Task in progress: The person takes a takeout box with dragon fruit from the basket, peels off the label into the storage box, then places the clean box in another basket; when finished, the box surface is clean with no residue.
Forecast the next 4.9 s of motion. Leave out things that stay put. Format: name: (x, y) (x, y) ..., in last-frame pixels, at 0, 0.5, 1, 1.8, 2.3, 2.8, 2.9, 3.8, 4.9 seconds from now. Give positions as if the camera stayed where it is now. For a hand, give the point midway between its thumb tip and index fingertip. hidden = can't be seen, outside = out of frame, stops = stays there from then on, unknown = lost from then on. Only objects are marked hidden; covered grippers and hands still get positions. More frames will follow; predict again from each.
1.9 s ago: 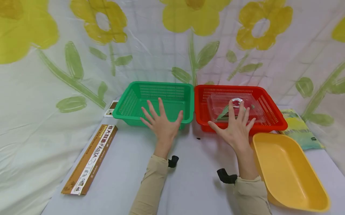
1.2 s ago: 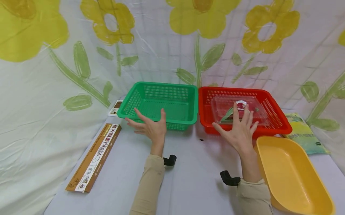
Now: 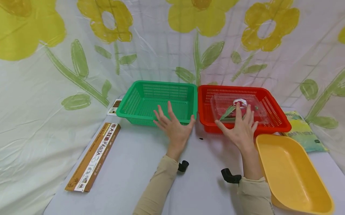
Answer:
clear plastic takeout box with dragon fruit: (239, 109) (239, 109) (239, 109) (239, 109) (237, 109) (235, 110) (232, 110) (231, 108) (241, 103)
round red and white fruit label: (240, 103) (240, 103) (240, 103) (240, 103) (238, 104) (237, 104) (235, 104) (230, 99) (242, 93)
left hand: (179, 108) (204, 118) stops

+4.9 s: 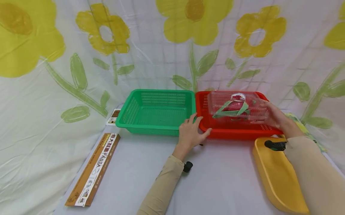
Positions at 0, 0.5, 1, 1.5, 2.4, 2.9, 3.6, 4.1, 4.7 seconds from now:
clear plastic takeout box with dragon fruit: (237, 107) (241, 108) (242, 114) (239, 135) (221, 164) (213, 161) stops
round red and white fruit label: (238, 97) (244, 96) (244, 103) (242, 126) (220, 155) (213, 153) stops
left hand: (204, 123) (204, 122) (203, 122) (200, 123) (199, 121) (199, 121) (190, 133) (196, 150) (196, 152)
right hand: (255, 102) (261, 99) (264, 111) (266, 133) (246, 158) (238, 156) (236, 150) (235, 145) (217, 148)

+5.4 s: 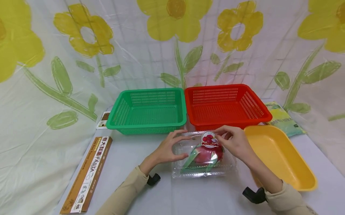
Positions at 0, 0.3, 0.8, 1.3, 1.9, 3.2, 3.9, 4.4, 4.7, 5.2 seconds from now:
round red and white fruit label: (210, 140) (228, 134) (263, 135) (263, 143) (258, 149) stops
left hand: (187, 147) (187, 147) (187, 147) (187, 147) (187, 147) (186, 147) (153, 119) (140, 120) (138, 120) (134, 120)
right hand: (213, 135) (233, 130) (267, 131) (267, 139) (260, 133) (224, 141) (225, 141) unknown

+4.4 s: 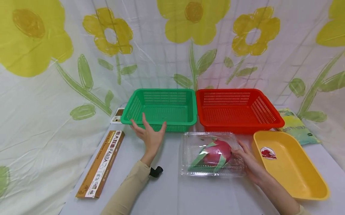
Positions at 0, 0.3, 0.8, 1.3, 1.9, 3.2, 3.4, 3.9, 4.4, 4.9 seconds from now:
clear plastic takeout box with dragon fruit: (213, 154) (213, 154) (212, 153) (214, 153) (212, 153) (193, 111) (188, 105) (173, 96) (162, 97) (158, 101)

